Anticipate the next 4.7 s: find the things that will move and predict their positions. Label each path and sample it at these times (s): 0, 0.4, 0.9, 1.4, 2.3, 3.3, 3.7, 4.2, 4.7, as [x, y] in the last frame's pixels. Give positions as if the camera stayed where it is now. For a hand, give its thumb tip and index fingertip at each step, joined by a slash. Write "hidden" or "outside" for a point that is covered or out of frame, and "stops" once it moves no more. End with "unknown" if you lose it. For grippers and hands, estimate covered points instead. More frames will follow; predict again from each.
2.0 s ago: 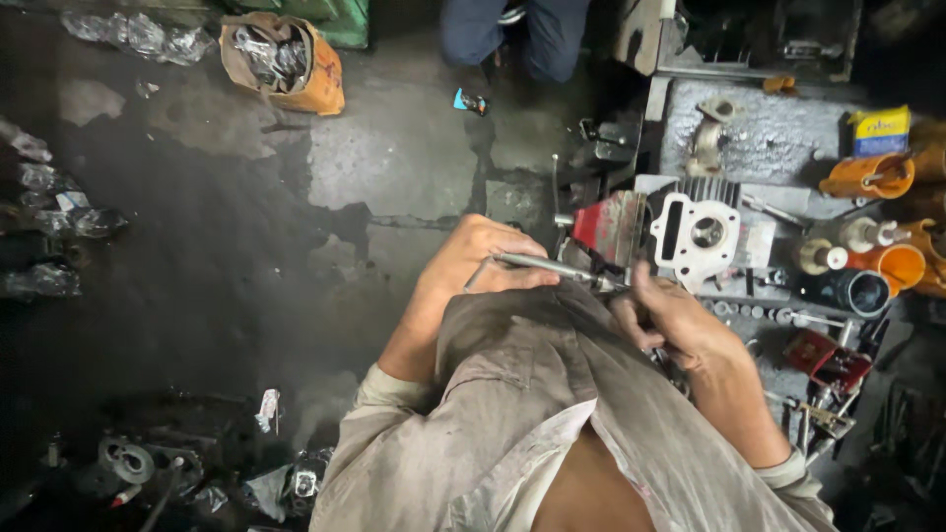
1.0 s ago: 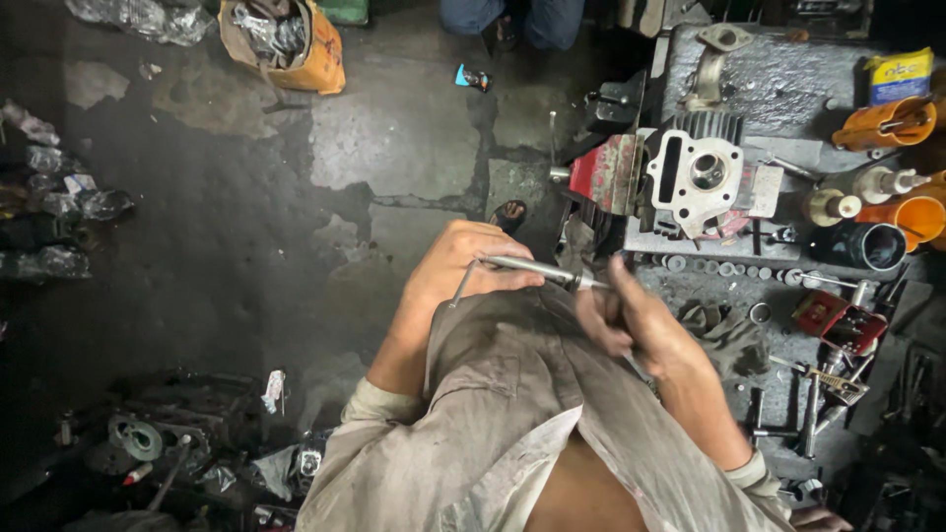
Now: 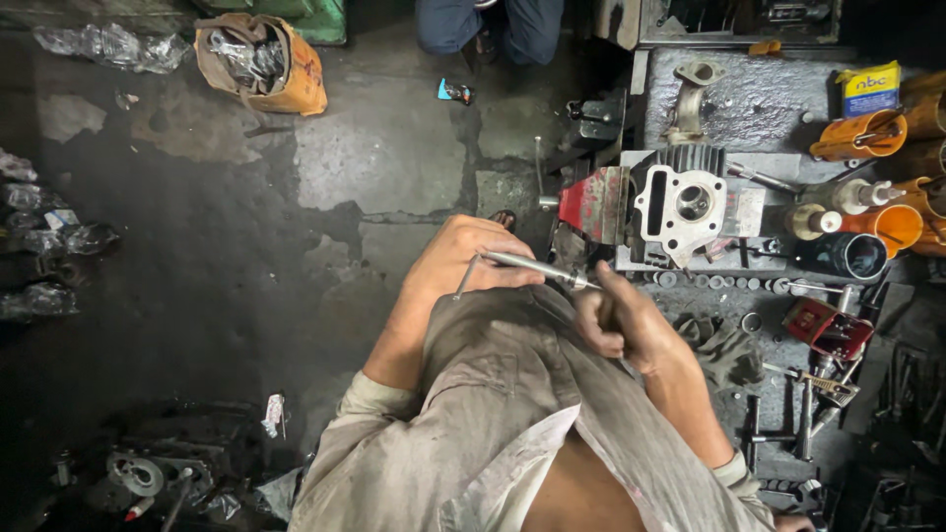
steel T-handle valve seat cutter: [540, 267] [533, 231] [807, 233] [713, 304] [693, 240] [715, 233] [688, 237] [689, 284] [693, 245]
left hand: [532, 280]/[532, 261] [532, 240]/[526, 219] [655, 327]/[693, 315] [648, 173]/[638, 122] [670, 202]/[674, 170] [667, 272]/[640, 269] [600, 283]/[615, 245] [817, 327]/[808, 308] [696, 293]/[657, 283]
right hand: [609, 262]/[579, 318] [589, 284]/[564, 265] [768, 279]/[784, 199] [705, 317]/[727, 279] [717, 279]/[678, 234] [780, 320]/[789, 258] [686, 293]/[699, 289] [717, 277]/[675, 269] [762, 341]/[785, 270]

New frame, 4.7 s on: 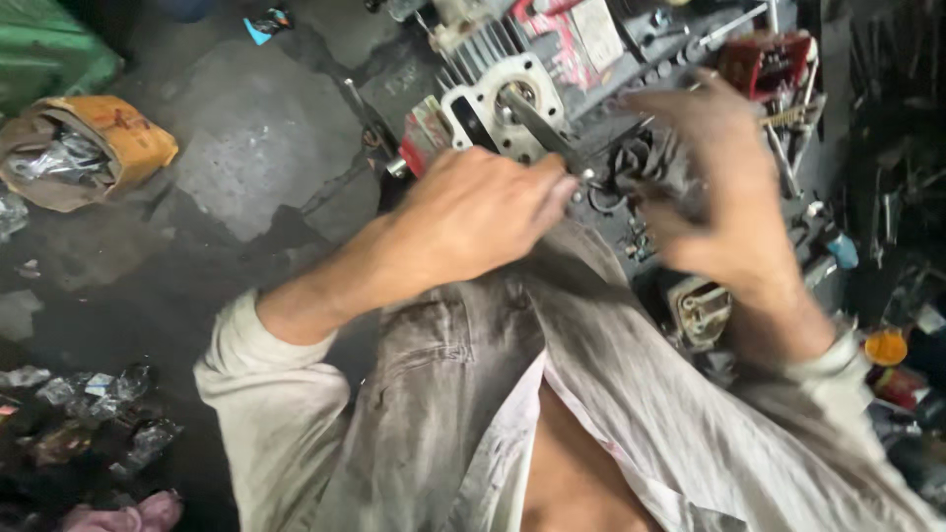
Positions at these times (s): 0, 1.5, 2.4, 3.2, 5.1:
steel T-handle valve seat cutter: [547, 134] [524, 122] hidden [577, 156] [762, 327]
left hand: [575, 197]/[539, 195] [427, 218]/[400, 151] [611, 176]/[521, 169] [750, 93]/[742, 49] unknown
right hand: [669, 205]/[652, 117] [544, 200]/[575, 136] [629, 175]/[645, 92] [566, 158]/[568, 169] [755, 227]/[709, 198]

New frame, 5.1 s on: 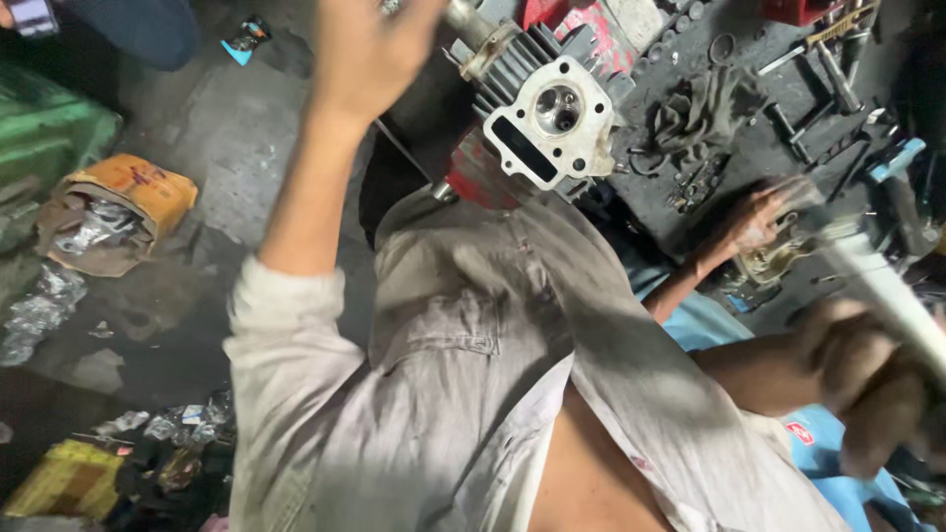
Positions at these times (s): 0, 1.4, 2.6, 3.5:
steel T-handle valve seat cutter: [881, 287] hidden [642, 173] [709, 87]
right hand: [861, 181]/[796, 152] [591, 126]/[545, 123] [632, 195]/[641, 219] [705, 159]/[701, 138]

